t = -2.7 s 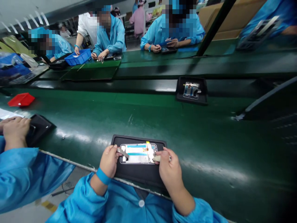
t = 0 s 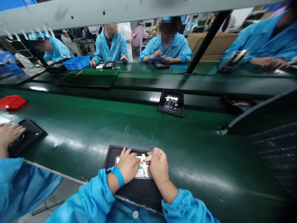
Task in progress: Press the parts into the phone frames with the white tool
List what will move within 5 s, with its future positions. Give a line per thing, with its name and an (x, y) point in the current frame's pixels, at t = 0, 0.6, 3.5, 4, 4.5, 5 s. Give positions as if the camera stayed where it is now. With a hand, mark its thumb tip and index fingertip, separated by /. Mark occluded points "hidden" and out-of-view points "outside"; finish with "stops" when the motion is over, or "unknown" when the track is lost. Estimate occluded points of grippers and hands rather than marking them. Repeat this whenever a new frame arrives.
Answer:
black tray with phone frame: (171, 103) (171, 103) (132, 166) (135, 172) stops
left hand: (138, 162)/(141, 162) (124, 151)/(127, 148) (111, 159)/(114, 155) (110, 163)/(112, 157) (134, 163)/(135, 156) (137, 162)/(137, 157)
right hand: (153, 148)/(149, 151) (157, 149)/(153, 148) (155, 161)/(154, 157) (158, 162)/(158, 158) (158, 163)/(158, 159) (153, 164)/(152, 159)

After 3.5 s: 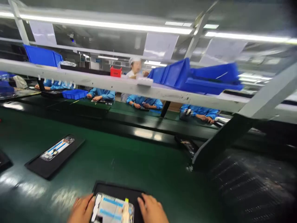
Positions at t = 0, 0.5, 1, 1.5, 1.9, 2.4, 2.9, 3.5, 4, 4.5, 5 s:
black tray with phone frame: (117, 208) (120, 216) stops
left hand: (93, 200)/(96, 196) (92, 205)/(94, 198) (121, 201)/(122, 193) (124, 201)/(123, 196) (123, 205)/(123, 201) (121, 204)/(123, 207) outside outside outside outside unknown
right hand: (141, 202)/(140, 197) (143, 203)/(143, 199) (144, 204)/(144, 201) (139, 205)/(138, 200) outside outside outside outside outside (145, 221)/(144, 214) outside/(135, 221)

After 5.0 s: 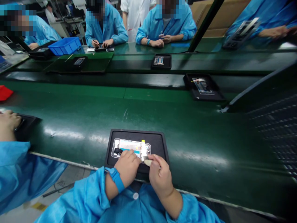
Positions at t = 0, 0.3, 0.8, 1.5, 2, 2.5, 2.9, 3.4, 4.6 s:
white pressing tool: (148, 163) (147, 163) (145, 161) (149, 163) (147, 163) (147, 159) (168, 157) (168, 148) (145, 147)
right hand: (154, 161)/(150, 156) (151, 162)/(146, 159) (148, 153)/(144, 154) (157, 159)/(155, 154) (152, 161)/(148, 158) (155, 149)/(151, 148) (175, 143)/(174, 142) (164, 142)/(162, 140) (151, 140)/(150, 136)

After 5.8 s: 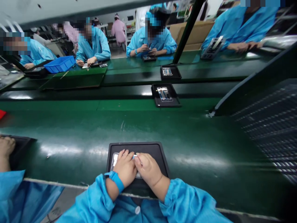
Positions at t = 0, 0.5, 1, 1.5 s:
white pressing tool: (136, 156) (169, 148) hidden hidden
right hand: (135, 158)/(133, 160) (163, 143)/(162, 140) (160, 153)/(158, 150) (160, 153)/(159, 150)

